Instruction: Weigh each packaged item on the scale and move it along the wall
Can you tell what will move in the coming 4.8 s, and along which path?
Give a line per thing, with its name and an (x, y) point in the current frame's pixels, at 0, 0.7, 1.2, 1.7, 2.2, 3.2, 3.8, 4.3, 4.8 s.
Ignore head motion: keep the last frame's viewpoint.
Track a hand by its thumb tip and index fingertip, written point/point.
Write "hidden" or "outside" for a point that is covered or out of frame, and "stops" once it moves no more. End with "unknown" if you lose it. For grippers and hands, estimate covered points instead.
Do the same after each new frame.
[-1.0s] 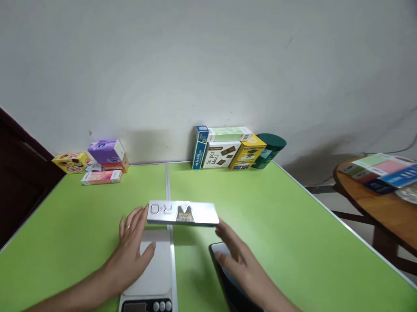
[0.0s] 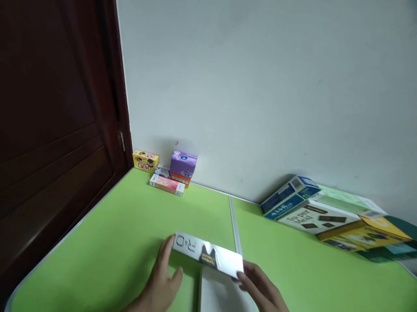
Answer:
silver and black R&O toothpaste box: (207, 255) (170, 180) (169, 177) stops
light green and white toothpaste box: (345, 200) (345, 200) (345, 200) (345, 200) (345, 200) (385, 222) outside outside (208, 256)
left hand: (177, 269)/(171, 236) (157, 181)/(155, 173) (156, 185)/(155, 173) outside (339, 244)/(330, 219) (370, 237)/(346, 214) (222, 293)/(211, 284) outside/(191, 263) (175, 255)/(179, 229)
right hand: (240, 269)/(232, 261) (182, 187)/(182, 183) (187, 191)/(185, 188) outside (408, 251)/(385, 237) outside outside/(251, 301) outside/(256, 306) (236, 277)/(226, 251)

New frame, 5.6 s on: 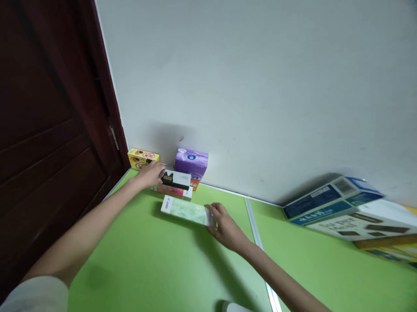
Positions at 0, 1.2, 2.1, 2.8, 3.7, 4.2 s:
light green and white toothpaste box: (188, 211) (170, 189) stops
blue toothpaste box: (331, 199) (331, 199) (331, 199) (331, 199) (331, 202) (349, 226)
left hand: (159, 180)/(164, 176) (153, 186)/(144, 163) (153, 179)/(154, 179) (239, 304)/(253, 309) (378, 209)/(400, 194) outside
right hand: (209, 224)/(204, 206) (187, 196)/(193, 181) (192, 193)/(193, 179) outside outside outside

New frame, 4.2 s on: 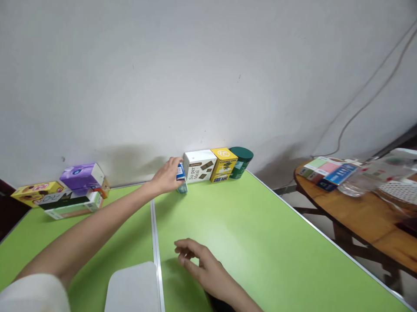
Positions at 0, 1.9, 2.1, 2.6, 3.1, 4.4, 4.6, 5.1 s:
blue toothpaste box: (180, 176) (119, 287) (109, 269) (103, 189) (107, 175) stops
left hand: (183, 181)/(183, 162) outside/(68, 302) outside/(69, 287) (94, 242)/(93, 225) (86, 243)/(89, 231) (89, 243)/(92, 231) stops
right hand: (182, 258)/(174, 247) (123, 266)/(134, 248) (95, 254)/(112, 235) (88, 180)/(92, 173) (101, 164)/(96, 159) (93, 167)/(96, 161) (98, 167)/(96, 161) (100, 167)/(92, 160)

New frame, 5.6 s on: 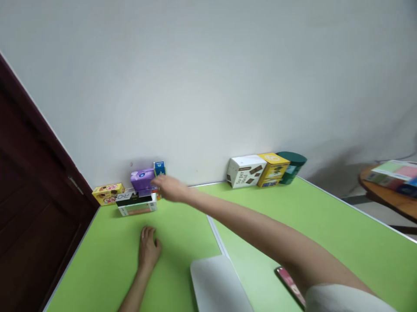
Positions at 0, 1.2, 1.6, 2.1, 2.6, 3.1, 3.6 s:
white Super Meal box: (246, 172) (253, 166) (252, 167) (267, 175) (245, 201) (217, 273) (226, 299)
left hand: (155, 239)/(156, 230) (254, 174)/(254, 160) (252, 175)/(253, 165) (258, 183)/(259, 168) (242, 208)/(230, 189) (191, 280)/(195, 284) (172, 300)/(168, 288)
right hand: (158, 192)/(152, 188) (263, 174)/(257, 160) (258, 176)/(253, 163) (275, 190)/(265, 177) (279, 213)/(276, 195) (257, 267)/(234, 252) (264, 267)/(250, 265)

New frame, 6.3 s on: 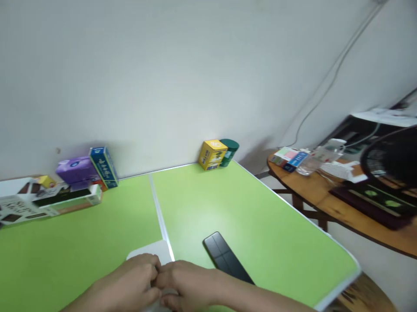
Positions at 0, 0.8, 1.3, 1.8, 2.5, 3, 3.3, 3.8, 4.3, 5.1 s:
yellow WATER carton: (212, 154) (215, 150) (222, 158) (172, 233) (157, 260) (38, 240) outside outside outside outside
left hand: (158, 286)/(159, 295) (215, 158)/(218, 147) (221, 169)/(219, 158) (165, 259)/(159, 223) outside/(124, 232) (32, 272)/outside (29, 254)/outside (26, 236)/outside (37, 257)/(27, 240) (226, 193)/(226, 185)
right hand: (166, 303)/(163, 299) (225, 156)/(220, 146) (228, 167)/(226, 159) (191, 260)/(184, 197) (171, 272)/(158, 227) (42, 254)/(42, 212) outside outside (7, 262)/(4, 242) (228, 182)/(223, 179)

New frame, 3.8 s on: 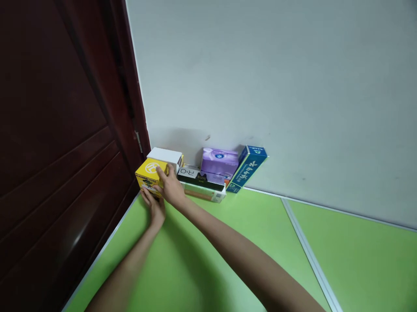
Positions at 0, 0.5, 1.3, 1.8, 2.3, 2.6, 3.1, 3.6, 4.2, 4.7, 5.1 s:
dark green round canister: outside outside outside outside outside (396, 297) outside outside (221, 232) (178, 191) (175, 189)
left hand: (161, 196)/(143, 189) (173, 224)/(167, 204) outside outside outside unknown
right hand: (154, 187)/(156, 167) (171, 223)/(167, 202) outside outside outside outside unknown

